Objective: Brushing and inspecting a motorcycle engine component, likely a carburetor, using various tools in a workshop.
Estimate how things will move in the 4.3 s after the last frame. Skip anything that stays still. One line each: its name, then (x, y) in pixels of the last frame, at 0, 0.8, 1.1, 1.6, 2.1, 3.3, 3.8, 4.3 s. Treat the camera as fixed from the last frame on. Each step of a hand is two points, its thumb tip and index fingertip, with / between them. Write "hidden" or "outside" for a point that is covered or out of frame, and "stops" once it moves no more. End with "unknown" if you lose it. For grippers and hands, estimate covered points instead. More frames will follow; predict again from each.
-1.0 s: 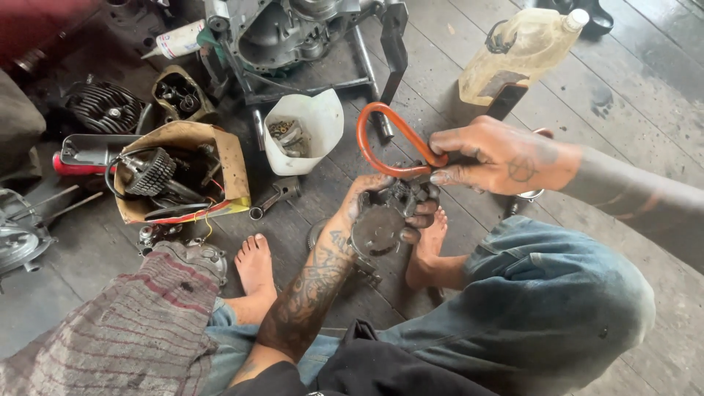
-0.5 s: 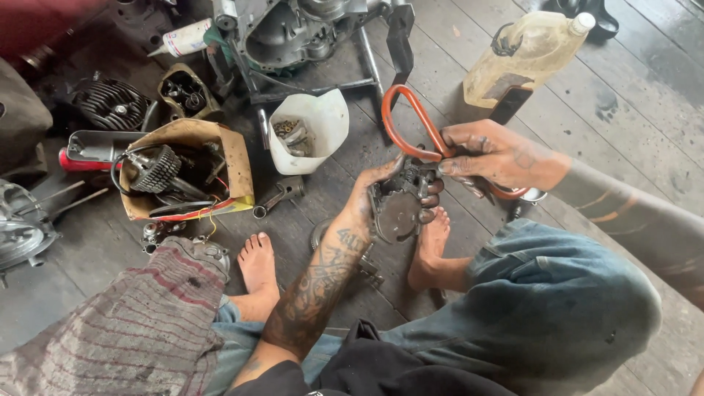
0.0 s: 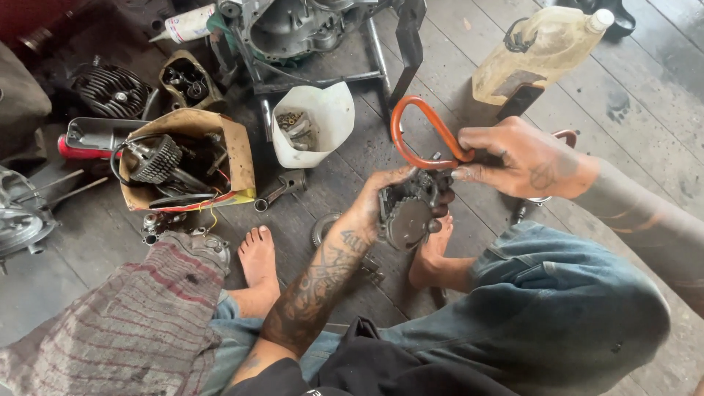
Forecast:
dark metal carburetor body: (408, 211) (417, 218) (420, 207) (429, 196) (407, 191) (372, 184) (360, 200) (361, 179)
tool with orange loop handles: (462, 152) (463, 170) (464, 165) (497, 114) (503, 133) (454, 159) (431, 230) (397, 226)
small metal coil spring: hidden (434, 184) (432, 171) (457, 90) (465, 130) (402, 123) (400, 132) (401, 113)
left hand: (405, 171)/(442, 181) (416, 166)/(448, 180) (415, 156)/(439, 166) (417, 169)/(430, 166) (393, 163)/(420, 143) (358, 173)/(391, 123) (340, 195)/(390, 129) (342, 137)/(375, 121)
right hand: (463, 181)/(475, 167) (455, 176)/(471, 183) (457, 166)/(471, 178) (488, 112)/(487, 117) (495, 149)/(481, 131) (455, 185)/(456, 177) (408, 240)/(411, 239) (402, 124)/(396, 84)

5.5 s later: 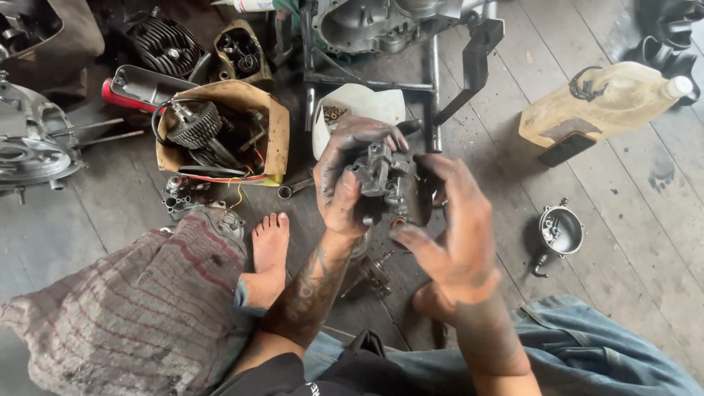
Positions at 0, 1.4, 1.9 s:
dark metal carburetor body: (385, 181) (417, 187) (421, 192)
left hand: (350, 177)/(384, 135) (402, 172)/(421, 137) (398, 170)/(417, 140)
right hand: (390, 245)/(417, 156) (421, 231)/(455, 180) (428, 256)/(459, 187)

